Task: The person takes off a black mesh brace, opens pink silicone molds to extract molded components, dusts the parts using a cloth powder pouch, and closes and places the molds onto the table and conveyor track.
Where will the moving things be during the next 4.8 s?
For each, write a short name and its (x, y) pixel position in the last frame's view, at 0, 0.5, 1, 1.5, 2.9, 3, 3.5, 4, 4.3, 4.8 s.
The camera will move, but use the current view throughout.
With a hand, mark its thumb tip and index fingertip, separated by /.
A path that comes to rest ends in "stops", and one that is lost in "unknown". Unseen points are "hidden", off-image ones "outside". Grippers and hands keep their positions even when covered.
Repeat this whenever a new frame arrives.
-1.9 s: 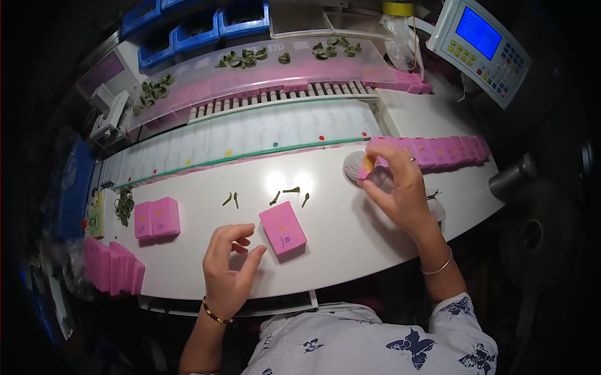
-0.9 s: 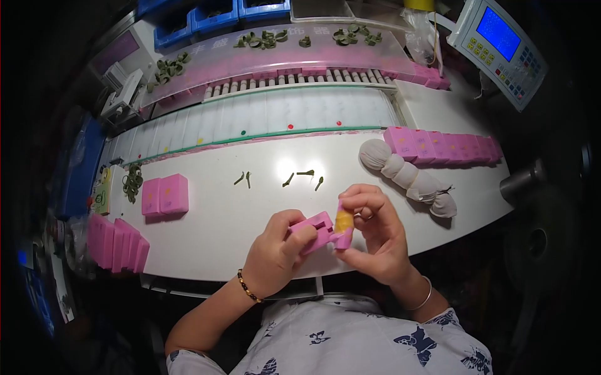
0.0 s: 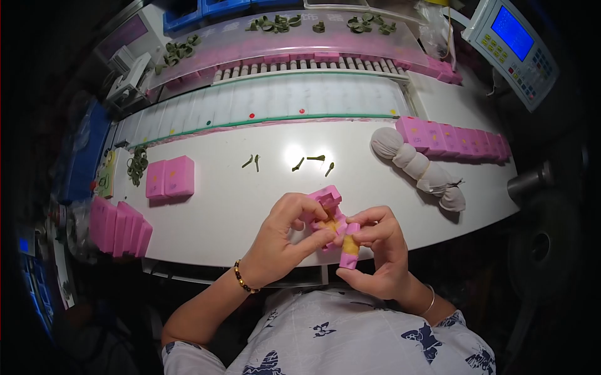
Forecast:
pink silicone mold: (326, 210) (326, 215) (332, 220) (336, 223) (335, 180) (345, 183) (342, 207) (343, 201) (346, 211) (348, 224)
pink and yellow mold core: (350, 246) (341, 224) (339, 231) hidden hidden hidden hidden hidden hidden hidden
left hand: (324, 234)/(323, 219) (341, 249)/(324, 223) (346, 249)/(332, 229) (334, 261)/(345, 250) (298, 173)/(297, 151) (294, 171)/(295, 153) (333, 229)/(335, 191) (338, 232)/(325, 185) (336, 242)/(336, 196) (338, 244)/(332, 206)
right hand: (339, 270)/(353, 236) (334, 244)/(352, 208) (333, 252)/(350, 218) (324, 244)/(350, 213) (351, 187)/(350, 158) (365, 187)/(361, 153) (364, 222)/(349, 160) (357, 216)/(348, 179) (350, 228)/(344, 180) (335, 241)/(351, 213)

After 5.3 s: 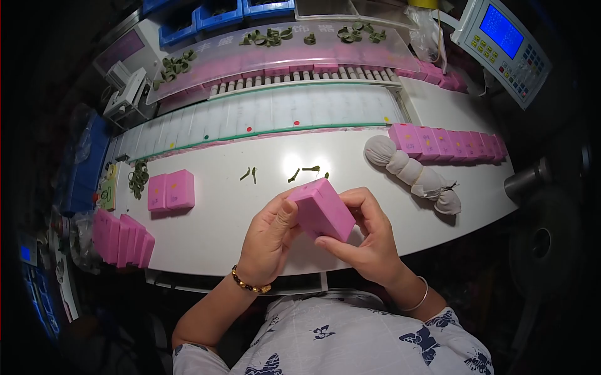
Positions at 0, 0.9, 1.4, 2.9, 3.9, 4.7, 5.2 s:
pink silicone mold: (322, 212) (265, 165) (202, 104) (135, 136) (135, 136) (135, 136) hidden
pink silicone mold: (179, 189) (179, 189) (179, 189) (322, 222) stops
pink and yellow core half with socket: hidden hidden hidden hidden (313, 225) (342, 176) (334, 178)
green wax ring: hidden hidden hidden hidden (322, 223) (344, 165) (336, 169)
white cloth powder pouch: (411, 172) (411, 172) (411, 172) (411, 172) (411, 172) (411, 172) (389, 159)
left hand: (286, 201)/(310, 190) (281, 183)/(254, 139) (212, 118)/(201, 108) (302, 234)/(308, 209) (323, 257)/(324, 201) (323, 259)/(321, 202) (324, 255)/(322, 195)
right hand: (318, 242)/(331, 203) (332, 231)/(340, 194) (342, 227)/(350, 194) (336, 231)/(325, 219) (329, 242)/(345, 197) (340, 183)/(346, 156) (391, 175)/(383, 139)

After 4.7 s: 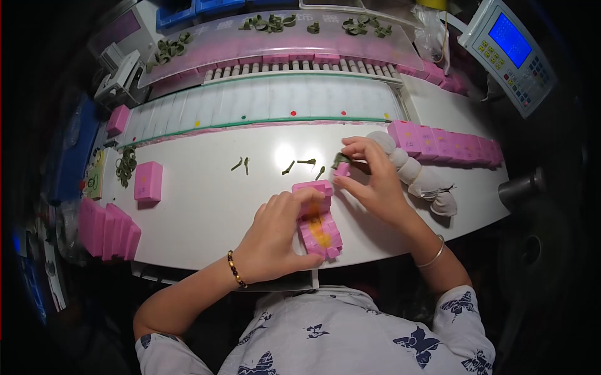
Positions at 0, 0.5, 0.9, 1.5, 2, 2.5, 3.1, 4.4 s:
pink silicone mold: (317, 221) (319, 219) (316, 221) (306, 218) (310, 217) (288, 220) (289, 215) (279, 229)
pink and yellow core half with socket: (340, 172) (331, 173) (331, 173) (331, 173) (331, 173) (331, 173) (331, 173) (309, 187)
pink and yellow core half with pin: (339, 155) (339, 155) (339, 155) (339, 155) (339, 155) (339, 155) (339, 155) (339, 182)
green wax ring: (342, 160) (333, 164) (333, 164) (333, 164) (333, 164) (333, 164) (333, 164) (322, 184)
white cloth powder pouch: (413, 172) (390, 157) (362, 197) (371, 218) (420, 195) stops
left hand: (317, 258)/(318, 198) (318, 254)/(319, 190) (318, 257)/(317, 190) (318, 259)/(314, 193) (318, 247)/(311, 199) (260, 229)/(268, 205) (261, 219)/(273, 205) (313, 199)/(315, 174)
right hand: (338, 178)/(345, 151) (390, 173)/(384, 135) (362, 214)/(353, 190) (351, 241)/(325, 223) (325, 229)/(328, 223) (336, 239)/(328, 219) (323, 228)/(318, 207) (329, 199)/(327, 169)

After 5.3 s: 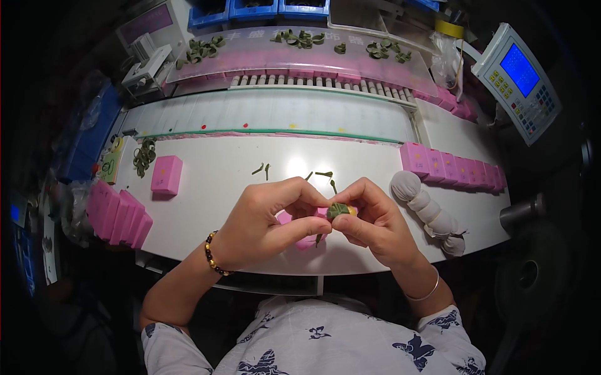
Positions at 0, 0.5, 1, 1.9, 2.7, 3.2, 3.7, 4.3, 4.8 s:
pink silicone mold: (302, 230) (302, 230) (302, 230) (302, 230) (302, 230) (302, 230) (303, 226) (304, 215) (304, 215)
pink and yellow core half with socket: (322, 214) (271, 156) (277, 175) (286, 203) (285, 203) (285, 203) hidden hidden (264, 178)
pink and yellow core half with pin: (351, 211) (376, 185) hidden hidden hidden hidden hidden hidden (347, 156)
green wax ring: (338, 212) (379, 177) (345, 190) (344, 189) (334, 197) (319, 193) (268, 171) (265, 170) (299, 165)
small green wax sprue: (320, 238) (359, 199) hidden hidden hidden hidden (267, 198) (266, 199) (273, 194)
left hand: (322, 227)/(323, 209) (252, 158)/(269, 153) (336, 212)/(333, 214) (322, 215)/(324, 177) (333, 214)/(328, 190) (325, 207)/(318, 190) (269, 172)/(273, 173) (266, 173)/(269, 171) (302, 182)/(295, 157)
right hand: (338, 220)/(332, 206) (389, 176)/(374, 167) (352, 190)/(339, 175) (350, 196)/(331, 167) (340, 195)/(337, 199) (335, 198)/(344, 203) (313, 250)/(297, 194) (300, 185)/(318, 201) (353, 152)/(337, 140)

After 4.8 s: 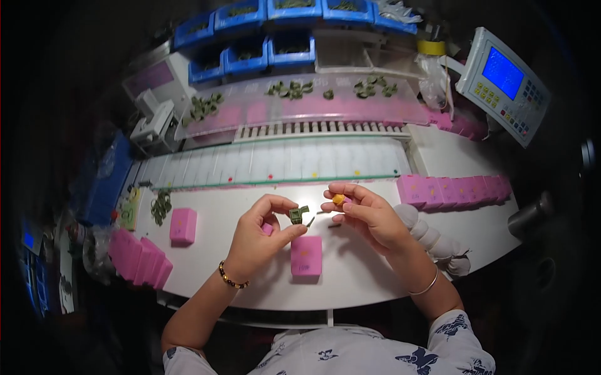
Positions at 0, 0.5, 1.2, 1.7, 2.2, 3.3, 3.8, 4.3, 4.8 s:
pink and yellow core half with socket: (267, 229) (282, 195) (308, 141) (300, 155) hidden hidden (328, 161) (328, 233) (324, 267)
pink and yellow core half with pin: (341, 201) (356, 202) (350, 201) (347, 201) (352, 195) (350, 201) (355, 195) (357, 228) (346, 267)
green wax ring: (297, 216) (327, 135) (342, 133) (335, 148) (335, 173) (313, 80) hidden hidden hidden
left hand: (300, 230)/(293, 209) (332, 147)/(325, 135) (345, 149)/(336, 123) (336, 165)/(329, 140) (335, 187)/(336, 163) (316, 91)/(306, 80) (331, 168)/(332, 145) (327, 253)/(323, 224) (326, 276)/(322, 252)
right hand: (344, 198)/(330, 188) (366, 189)/(338, 198) (356, 203)/(343, 191) (355, 201)/(341, 192) (362, 192)/(345, 187) (357, 200)/(349, 190) (362, 197)/(353, 186) (359, 238)/(363, 220) (353, 272)/(353, 274)

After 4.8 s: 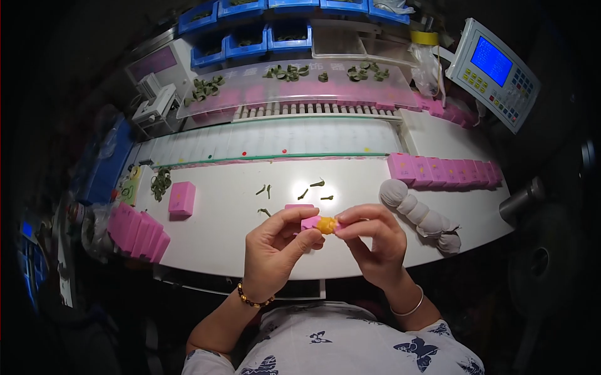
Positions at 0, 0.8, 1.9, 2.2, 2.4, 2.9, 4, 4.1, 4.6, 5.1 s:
pink silicone mold: (297, 212) (297, 212) (297, 212) (297, 212) (297, 212) (300, 218) (306, 206) (307, 211) (311, 216) (317, 220)
pink and yellow core half with socket: (315, 224) (311, 213) (404, 195) (386, 194) (396, 197) (356, 211) (323, 238) (331, 239) (313, 227) hidden
pink and yellow core half with pin: (335, 225) (324, 203) (408, 187) (390, 187) (401, 186) (358, 195) (329, 220) (335, 221) (318, 218) hidden
left hand: (316, 233)/(313, 210) (321, 219)/(315, 199) (273, 211)/(269, 197) (271, 219)/(265, 202) (286, 240)/(282, 198) (307, 244)/(297, 212) (308, 226)/(305, 216) (314, 233)/(305, 216) (322, 245)/(308, 219) (325, 255)/(321, 230)
right hand: (342, 232)/(342, 229) (332, 216)/(331, 193) (404, 203)/(412, 182) (389, 202)/(389, 182) (398, 204)/(402, 185) (349, 226)/(359, 189) (317, 252)/(322, 224) (326, 252)/(331, 223) (310, 236)/(324, 209) (310, 242)/(331, 212)

